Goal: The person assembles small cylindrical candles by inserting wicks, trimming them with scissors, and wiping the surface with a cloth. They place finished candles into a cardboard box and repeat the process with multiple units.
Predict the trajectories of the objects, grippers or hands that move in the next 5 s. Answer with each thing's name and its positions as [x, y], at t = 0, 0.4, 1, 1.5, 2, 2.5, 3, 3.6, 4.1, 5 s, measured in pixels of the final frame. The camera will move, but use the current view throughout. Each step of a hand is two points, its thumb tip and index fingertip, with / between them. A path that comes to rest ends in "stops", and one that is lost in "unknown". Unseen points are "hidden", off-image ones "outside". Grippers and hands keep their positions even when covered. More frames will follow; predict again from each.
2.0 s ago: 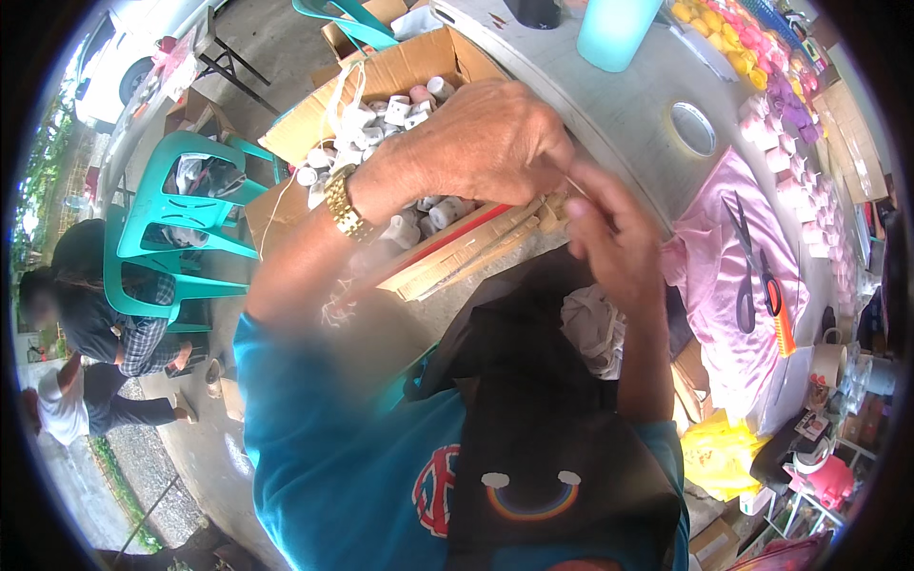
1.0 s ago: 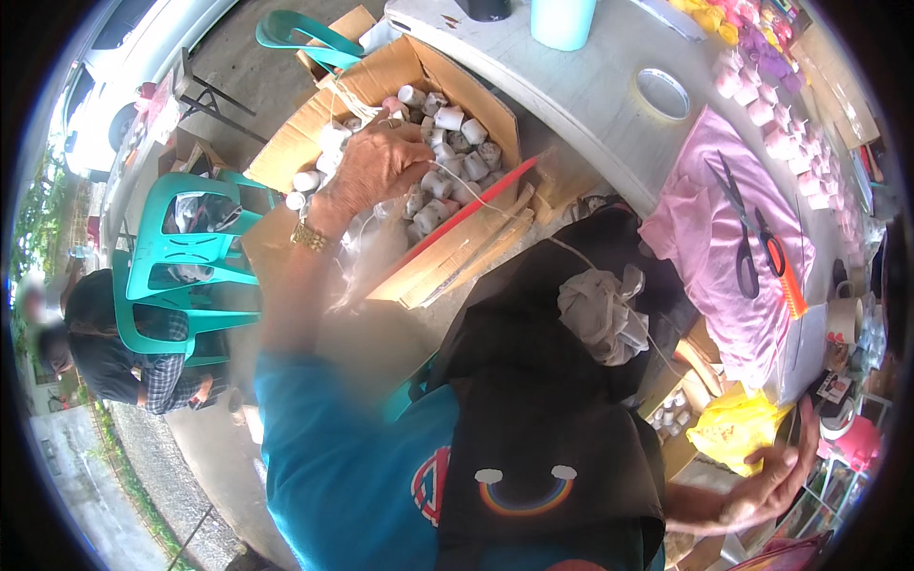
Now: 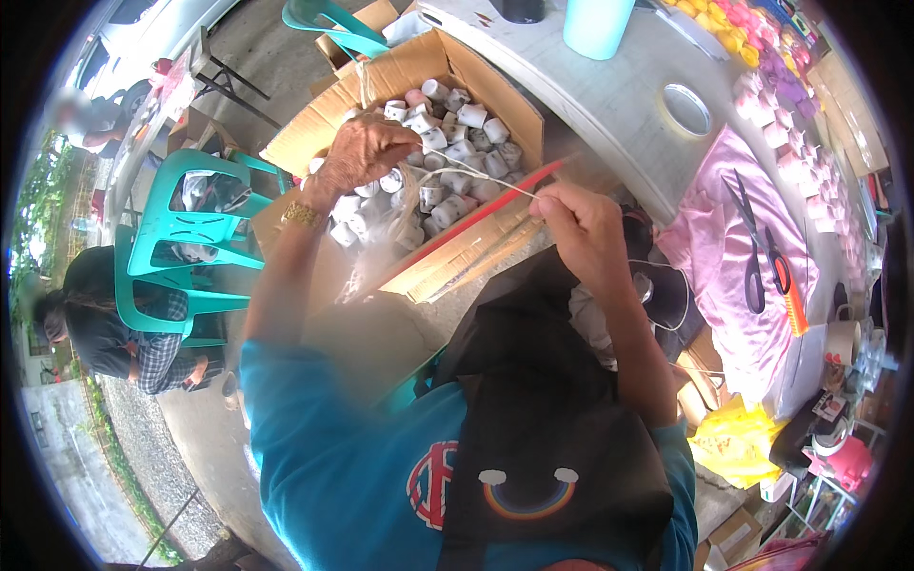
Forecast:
white wick string: [500, 181] [679, 321] [640, 390] [694, 321] [700, 377] [703, 363] [707, 353] [712, 389] [669, 379] [669, 378]
small cylindrical candle: hidden hidden [665, 353] [729, 278] [686, 328] [680, 340] [687, 334] [697, 325] hidden hidden
black-handled scissors: [756, 244] [756, 244] [756, 244] [756, 244] [756, 244] [756, 244] [759, 243] [791, 318] [645, 508] [685, 476]
bundle of wick strings: [367, 94] [330, 115] [371, 139] stops
left hand: [406, 151]/[411, 146] [342, 171]/[347, 169] [715, 346]/[701, 364] [771, 255]/[761, 282] [731, 325]/[713, 336] [694, 321]/[695, 318] [728, 288]/[734, 282] [735, 311]/[733, 307] [687, 461]/[681, 459] [714, 437]/[711, 435]
right hand: [548, 200]/[544, 209] [825, 402]/[825, 384] [682, 376]/[684, 375] [614, 408]/[607, 402] [744, 358]/[749, 341] [740, 327]/[746, 332] [759, 295]/[766, 291] [770, 372]/[805, 349] [617, 512]/[640, 504] [654, 479]/[671, 476]

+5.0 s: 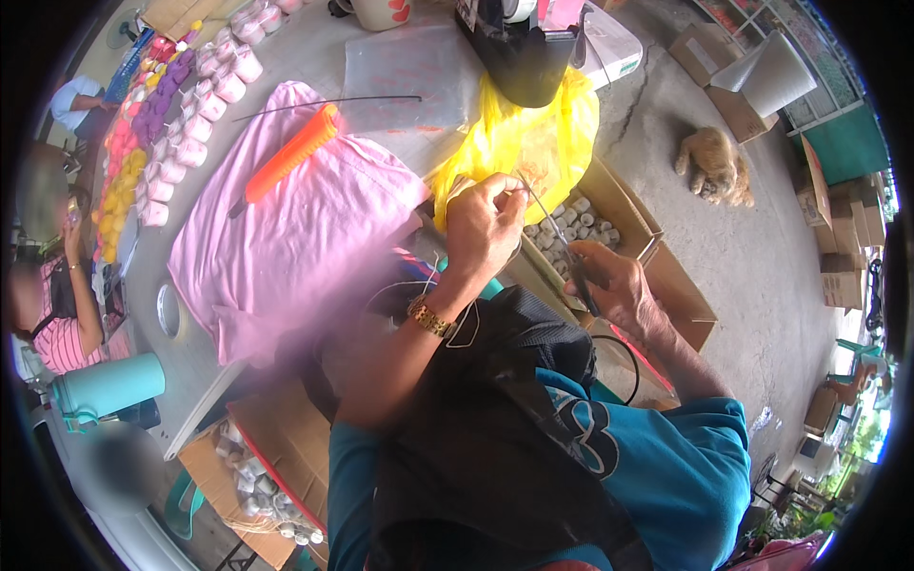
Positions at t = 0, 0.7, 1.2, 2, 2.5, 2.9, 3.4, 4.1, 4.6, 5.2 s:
white wick string: [426, 288] [390, 290] [382, 334] [347, 373] [324, 358] [323, 392] [286, 368] [307, 399] [316, 394] [320, 382]
small cylindrical candle: hidden [496, 266] [363, 345] [303, 369] [262, 370] [249, 355] [254, 355] [263, 362] [265, 368] [272, 361]
black-handled scissors: [564, 246] [572, 213] [347, 105] [333, 113] stops
left hand: [519, 193]/[519, 195] [509, 216]/[508, 218] [348, 289]/[347, 287] [281, 331]/[277, 327] [218, 350]/[226, 337] [215, 355]/[216, 336] [286, 350]/[204, 340] [273, 359]/[234, 352] [264, 359]/[241, 347] [270, 369]/[250, 344]
right hand: [564, 287]/[572, 248] [603, 235]/[565, 222] [384, 132]/[386, 105] [299, 334]/[281, 310] [299, 321]/[286, 325] [285, 349]/[273, 347] [283, 344]/[269, 346] [277, 355]/[261, 357] [288, 347]/[270, 349] [294, 345]/[279, 341]

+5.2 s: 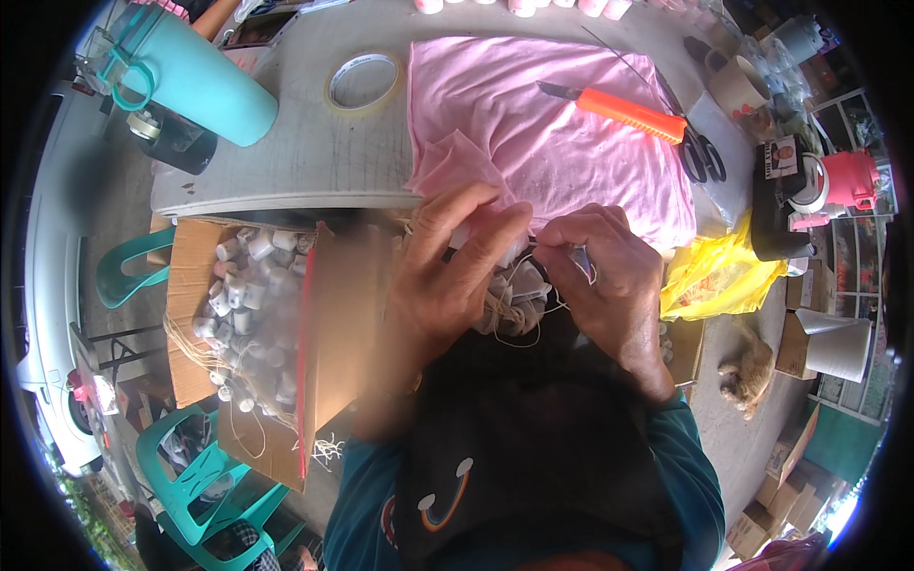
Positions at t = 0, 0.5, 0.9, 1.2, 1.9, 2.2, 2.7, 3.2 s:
left hand: [473, 245]/[518, 213] [469, 242]/[512, 204] [481, 249]/[527, 212] [477, 244]/[503, 208] [486, 255]/[501, 213] [492, 262]/[505, 222] [507, 267]/[521, 232] [517, 277]/[517, 218]
right hand: [542, 253]/[553, 241] [546, 253]/[548, 233] [538, 250]/[546, 237] [550, 249]/[557, 234] [561, 244]/[563, 231] [549, 254]/[555, 239] [545, 251]/[551, 242] [543, 263]/[547, 237]

